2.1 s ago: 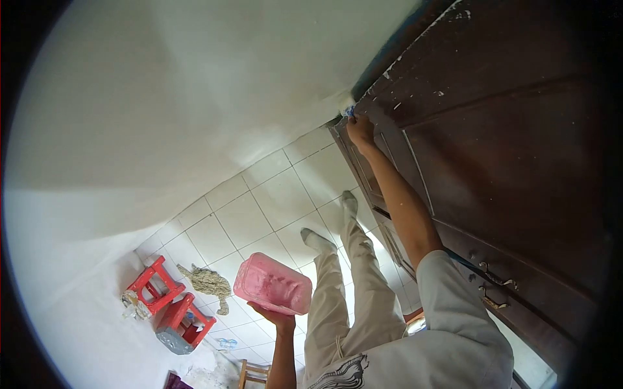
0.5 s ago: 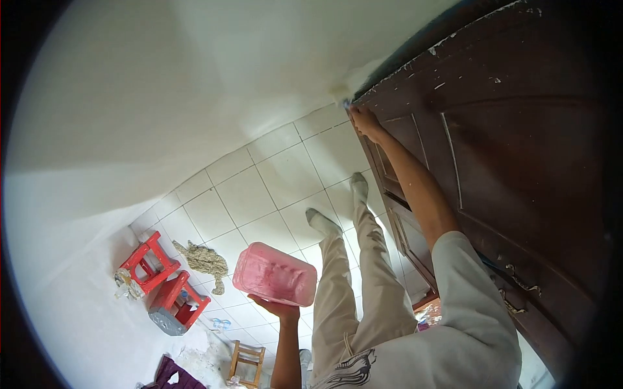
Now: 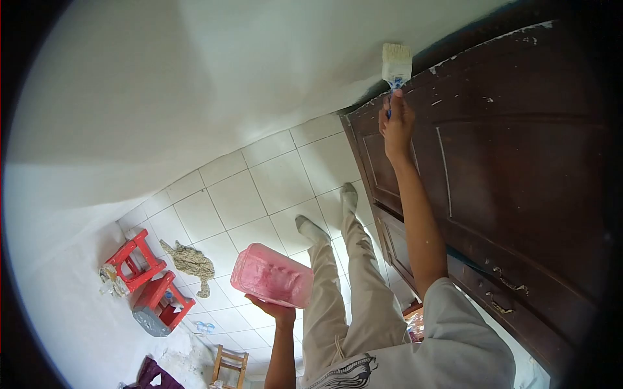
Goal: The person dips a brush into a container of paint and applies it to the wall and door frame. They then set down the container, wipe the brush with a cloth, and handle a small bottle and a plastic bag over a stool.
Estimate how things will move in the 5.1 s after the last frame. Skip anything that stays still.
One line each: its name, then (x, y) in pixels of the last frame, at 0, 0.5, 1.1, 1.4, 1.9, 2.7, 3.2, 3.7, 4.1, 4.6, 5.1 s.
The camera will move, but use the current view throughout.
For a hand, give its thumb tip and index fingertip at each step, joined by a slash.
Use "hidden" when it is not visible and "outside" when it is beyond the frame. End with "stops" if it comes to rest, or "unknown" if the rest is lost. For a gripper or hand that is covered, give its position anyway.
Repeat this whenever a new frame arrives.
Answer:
pink plastic paint container: (272, 276) (268, 274) (259, 269) (267, 271) (268, 275) (272, 274) (266, 277) (260, 280) (266, 280) stops
paintbrush with blue handle: (396, 82) (358, 99) (339, 103) (348, 95) (328, 123) (329, 109) (345, 93) (326, 104) (324, 104) (342, 96) (321, 120)
left hand: (243, 296)/(254, 268) (242, 295)/(252, 266) (230, 289)/(244, 261) (236, 291)/(249, 261) (241, 294)/(255, 266) (243, 293)/(257, 267) unknown
right hand: (388, 91)/(377, 109) (360, 106)/(362, 121) (340, 106)/(338, 116) (350, 102)/(350, 122) (331, 117)/(332, 130) (332, 113)/(331, 121) (339, 105)/(335, 122) (328, 107)/(329, 125) (323, 109)/(325, 120) (340, 106)/(336, 125) (321, 117)/(323, 133)

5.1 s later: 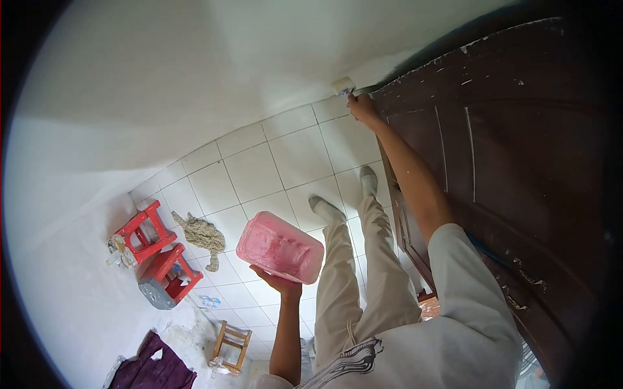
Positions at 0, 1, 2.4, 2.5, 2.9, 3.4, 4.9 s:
pink plastic paint container: (279, 248) (274, 250) (311, 374) (283, 361) (163, 339) (115, 319) (90, 314)
paintbrush with blue handle: (348, 92) (391, 38) outside outside outside (110, 381) hidden
left hand: (248, 267)/(264, 239) (238, 274)/(256, 241) outside/(261, 358) outside/(223, 334) (171, 365)/(144, 323) (115, 341)/(107, 304) (92, 328)/(87, 309)
right hand: (348, 89)/(349, 105) (398, 55)/(385, 87) outside outside outside outside/(110, 381) unknown

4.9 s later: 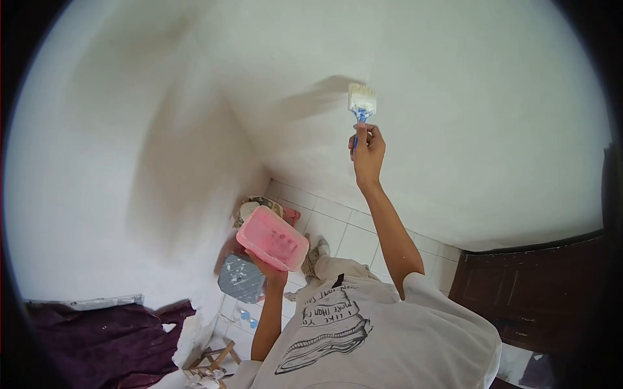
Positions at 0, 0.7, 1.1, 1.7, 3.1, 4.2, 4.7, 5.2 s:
pink plastic paint container: (273, 239) (259, 209) (259, 209) (253, 213) (304, 250) (278, 208) stops
paintbrush with blue handle: (362, 114) (372, 73) (364, 114) (329, 158) (319, 261) (286, 212) stops
left hand: (245, 251)/(262, 229) (229, 211)/(249, 196) (225, 212)/(247, 197) (219, 212)/(247, 199) (287, 254)/(289, 250) (269, 225)/(268, 223) (254, 218)/(251, 210) (263, 214)/(258, 205)
right hand: (360, 126)/(353, 134) (359, 90)/(350, 102) (363, 117)/(356, 125) (330, 167)/(326, 181) (319, 264)/(321, 264) (285, 214)/(289, 211) stops

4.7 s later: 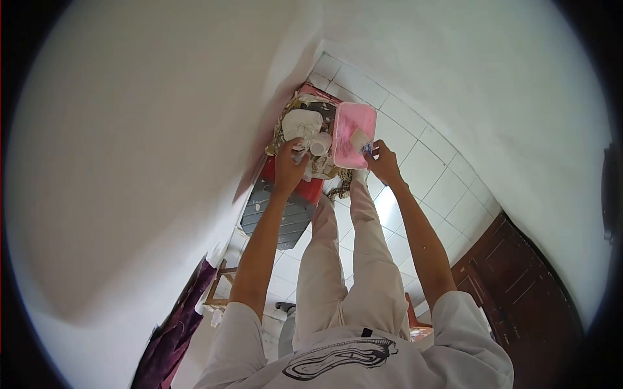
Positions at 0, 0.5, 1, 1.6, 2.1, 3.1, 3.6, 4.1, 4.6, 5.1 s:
pink plastic paint container: (354, 135) (353, 134) (341, 135) stops
paintbrush with blue handle: (367, 149) (365, 149) (353, 152) (347, 157) stops
small whitish plastic bottle: (320, 145) (319, 146) (296, 173) (271, 218) (270, 225) stops
plastic bag of white paste: (301, 127) (301, 127) (301, 127) (301, 127) (301, 127) (301, 127) (309, 122) (298, 139) (281, 170) (323, 189)
left hand: (307, 155)/(301, 139) (327, 155)/(318, 135) (304, 180)/(292, 166) (278, 223)/(266, 213) (277, 231)/(265, 221) (286, 156)/(283, 145) (314, 129)/(315, 120) (298, 144)/(297, 139) (283, 184)/(279, 179) (329, 144)/(321, 137)
right hand: (364, 154)/(372, 147) (364, 154)/(372, 148) (350, 157)/(358, 152) (375, 165)/(364, 165) (292, 218)/(289, 213) (300, 162)/(297, 155) (320, 166)/(316, 159) (303, 154)/(312, 134) (278, 181)/(285, 153) (315, 192)/(320, 176)

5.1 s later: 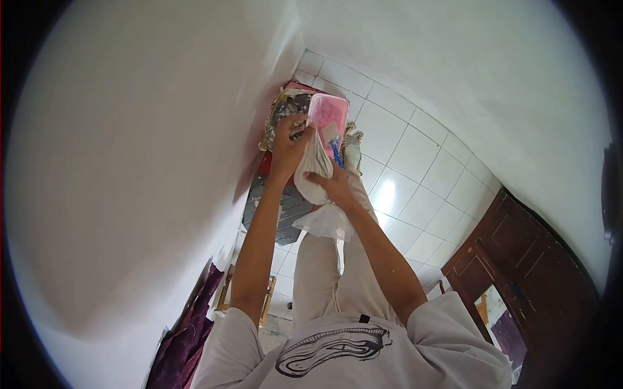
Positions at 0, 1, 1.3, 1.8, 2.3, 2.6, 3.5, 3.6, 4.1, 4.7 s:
plastic bag of white paste: (315, 175) (328, 153) (327, 155) (327, 153) (327, 157) (327, 157) (327, 156) (327, 155) (326, 157) (319, 156)
left hand: (313, 128)/(306, 124) (333, 128)/(329, 135) (333, 125)/(330, 136) (332, 122)/(329, 132) (330, 123)/(327, 130) (332, 119)/(330, 130) (332, 122)/(332, 128) (331, 122)/(331, 127) (333, 122)/(334, 130) (333, 120)/(327, 132)
right hand: (307, 176)/(310, 162) (330, 145)/(338, 147) (329, 145)/(336, 147) (332, 142)/(337, 144) (331, 139)/(336, 142) (329, 139)/(335, 141) (328, 140)/(337, 141) (329, 138)/(337, 139) (328, 140)/(338, 141) (321, 141)/(333, 142)

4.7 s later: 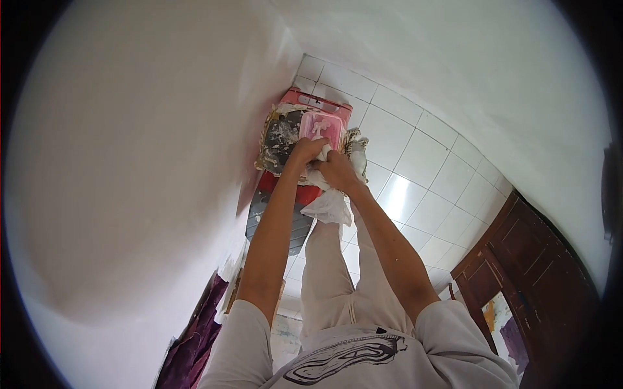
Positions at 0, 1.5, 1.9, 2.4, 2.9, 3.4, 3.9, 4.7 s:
plastic bag of white paste: (315, 174) (320, 176) (318, 175) (317, 175) (318, 177) (317, 175) (319, 173) (330, 166)
left hand: (327, 139)/(322, 150) (328, 140)/(323, 150) (325, 137)/(318, 141) (327, 136)/(319, 145) (329, 131)/(321, 150) (322, 134)/(320, 145) (321, 133)/(323, 140) (325, 134)/(330, 140)
right hand: (312, 165)/(326, 164) (324, 164)/(329, 164) (319, 161)/(327, 160) (316, 163)/(329, 163) (318, 165)/(330, 166) (317, 163)/(325, 160) (317, 162)/(329, 160) (328, 163)/(329, 162)

